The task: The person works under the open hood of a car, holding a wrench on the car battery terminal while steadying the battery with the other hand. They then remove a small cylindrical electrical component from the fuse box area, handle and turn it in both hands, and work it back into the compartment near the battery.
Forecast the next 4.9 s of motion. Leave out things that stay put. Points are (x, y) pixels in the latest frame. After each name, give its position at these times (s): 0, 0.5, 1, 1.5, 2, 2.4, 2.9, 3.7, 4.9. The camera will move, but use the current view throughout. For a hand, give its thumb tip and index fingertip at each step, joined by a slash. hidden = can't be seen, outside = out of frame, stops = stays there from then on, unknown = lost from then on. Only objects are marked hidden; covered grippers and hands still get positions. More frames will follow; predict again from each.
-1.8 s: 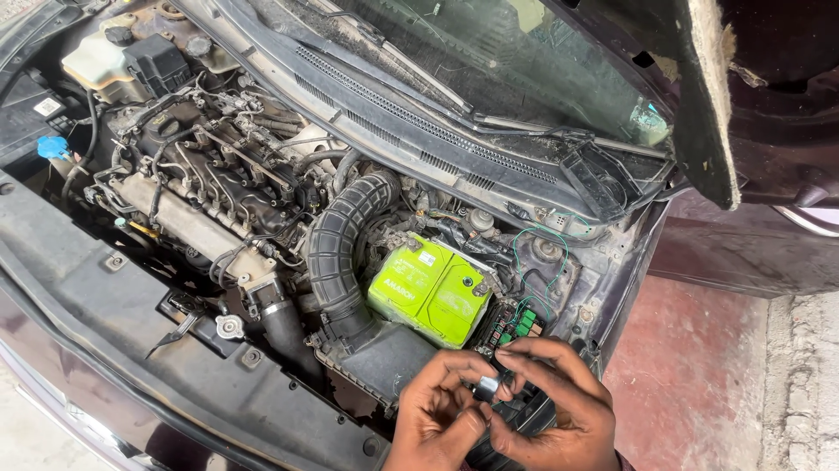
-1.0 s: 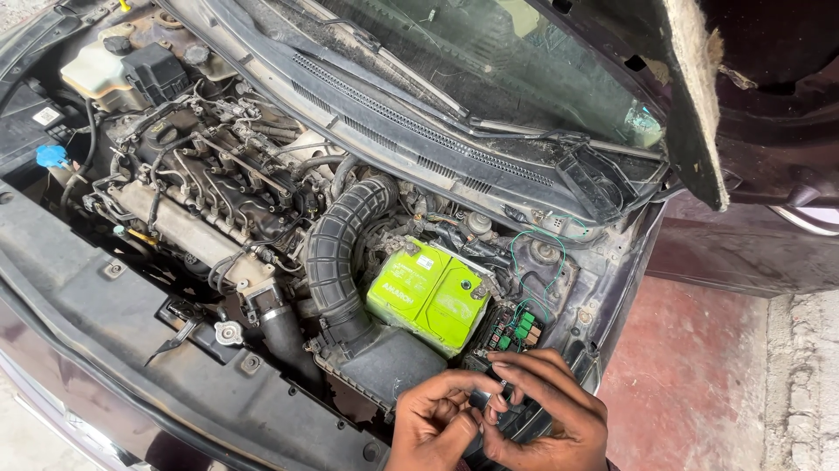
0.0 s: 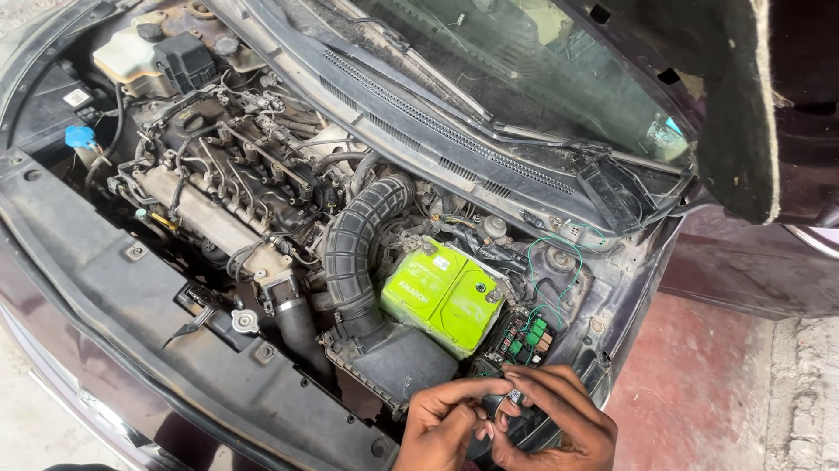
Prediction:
roll of black electrical tape: (502, 402) (495, 399) (489, 406) (507, 393) (505, 398) (496, 404) (494, 402) (496, 401) (487, 331)
left hand: (472, 414)/(500, 387) (472, 411)/(500, 380) (472, 423)/(497, 383) (493, 413)/(495, 398) (491, 417)/(495, 402) (489, 412)/(485, 409) (485, 409)/(488, 409) (465, 410)/(478, 391) (474, 323)/(470, 316)
right hand: (495, 421)/(514, 371) (489, 421)/(513, 369) (486, 421)/(510, 373) (503, 416)/(518, 371) (501, 426)/(515, 376) (493, 430)/(506, 381) (492, 432)/(505, 383) (486, 424)/(497, 375) (490, 337)/(491, 318)

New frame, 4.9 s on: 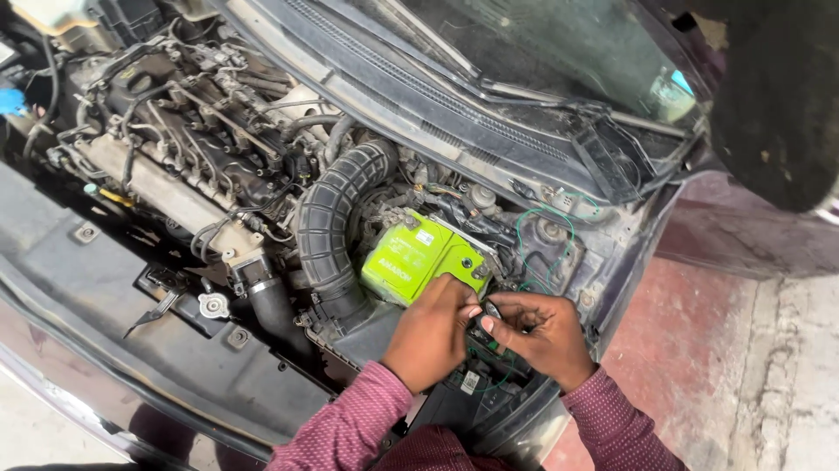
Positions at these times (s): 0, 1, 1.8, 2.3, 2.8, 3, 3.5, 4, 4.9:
roll of black electrical tape: (486, 318) (494, 289) (496, 248) (453, 209) (460, 201) (463, 200) (440, 193) (438, 184) (432, 196)
left hand: (473, 312)/(469, 304) (486, 290)/(478, 292) (461, 229)/(461, 223) (437, 187)/(430, 181) (445, 213)/(445, 214) (445, 212)/(445, 207) (441, 216)/(440, 213) (443, 197)/(448, 206) (441, 214)/(448, 212)
right hand: (489, 324)/(489, 301) (500, 298)/(498, 278) (501, 240)/(498, 249) (444, 215)/(460, 209) (466, 206)/(459, 199) (472, 201)/(464, 192) (449, 196)/(440, 180) (451, 199)/(443, 170) (435, 205)/(424, 176)

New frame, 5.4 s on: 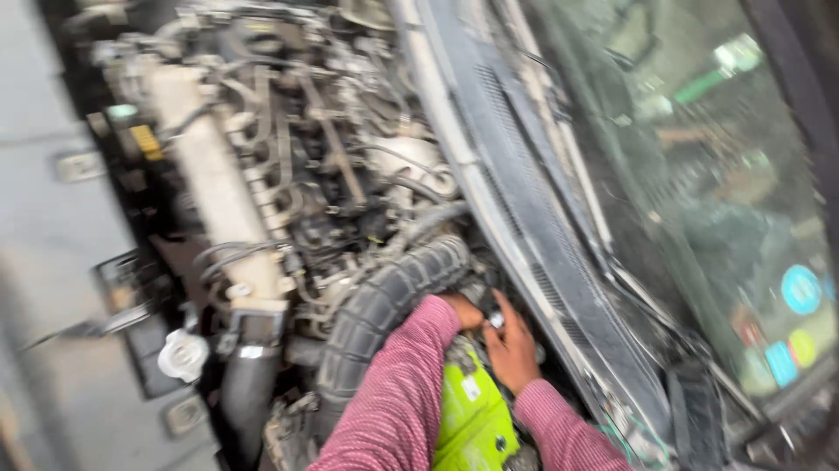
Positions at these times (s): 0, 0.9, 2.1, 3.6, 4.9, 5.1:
left hand: (479, 326)/(472, 321) (455, 328)/(455, 323) (473, 329)/(477, 324) (479, 325)/(476, 320) (487, 321)/(482, 315) (482, 314)/(482, 314)
right hand: (487, 326)/(497, 291) (480, 321)/(493, 286) (492, 318)/(495, 300) (494, 323)/(496, 309) stops

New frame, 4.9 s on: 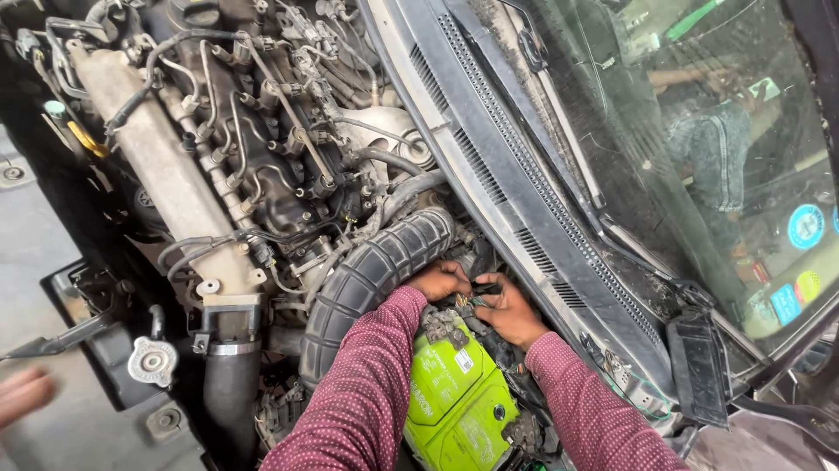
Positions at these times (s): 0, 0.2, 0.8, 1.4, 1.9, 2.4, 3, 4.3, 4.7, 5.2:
roll of black electrical tape: (482, 296) (483, 294) (466, 306) (471, 305) (463, 301) (468, 310) (466, 301) (486, 297) (483, 300) (478, 306)
left hand: (469, 294)/(464, 288) (464, 288)/(463, 287) (450, 288)/(459, 289) (450, 298)/(454, 292) (448, 294)/(461, 286) (450, 297)/(464, 291) (451, 301)/(461, 297) (456, 305)/(447, 302) (435, 300)/(450, 304) (463, 313)/(459, 306)
right hand: (476, 313)/(475, 280) (473, 311)/(473, 281) (469, 306)/(462, 294) (460, 320)/(459, 290) (463, 318)/(460, 294) (468, 319)/(465, 304) (477, 305)/(476, 293) (484, 294)/(489, 295) (484, 299)/(495, 284) (482, 312)/(484, 294)

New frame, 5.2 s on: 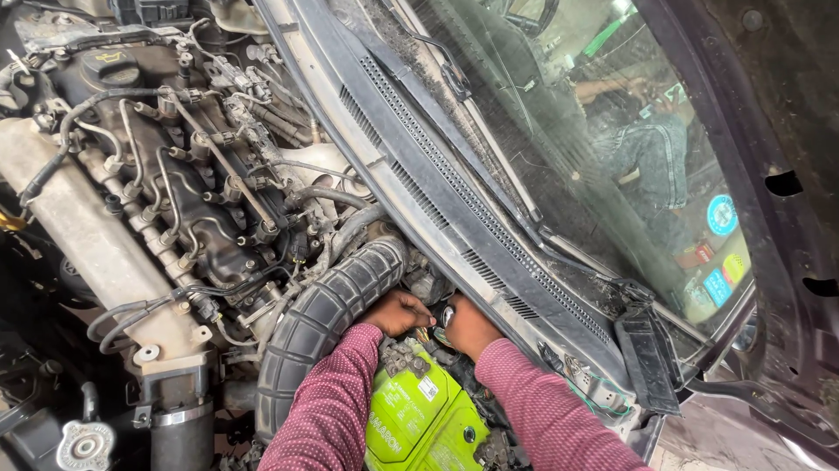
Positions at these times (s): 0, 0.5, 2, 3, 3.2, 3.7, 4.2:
roll of black electrical tape: (447, 315) (444, 324) (449, 331) (470, 313) (464, 325) (456, 324) (450, 327)
left hand: (433, 324)/(429, 318) (430, 321)/(432, 315) (431, 321)/(439, 315) (447, 320)/(443, 317) (446, 319)/(442, 317) (443, 319)/(444, 313) (439, 317)/(444, 310)
right hand: (451, 321)/(452, 302) (442, 339)/(437, 315) (445, 332)/(440, 317) (474, 323)/(489, 302) (457, 326)/(465, 296) (449, 330)/(457, 314) (454, 330)/(450, 304)

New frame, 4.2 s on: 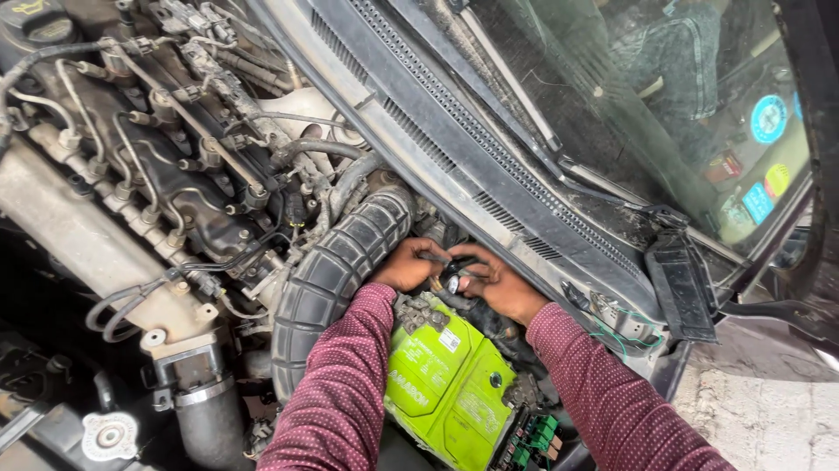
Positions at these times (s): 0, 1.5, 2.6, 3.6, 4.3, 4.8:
roll of black electrical tape: (452, 279) (474, 267) (459, 281) (448, 278) (463, 274) (459, 278)
right hand: (457, 282)/(451, 255) (470, 262)/(485, 258) (467, 275)/(464, 271) (451, 272)/(453, 277) (444, 293)/(452, 269) (446, 282)/(447, 267)

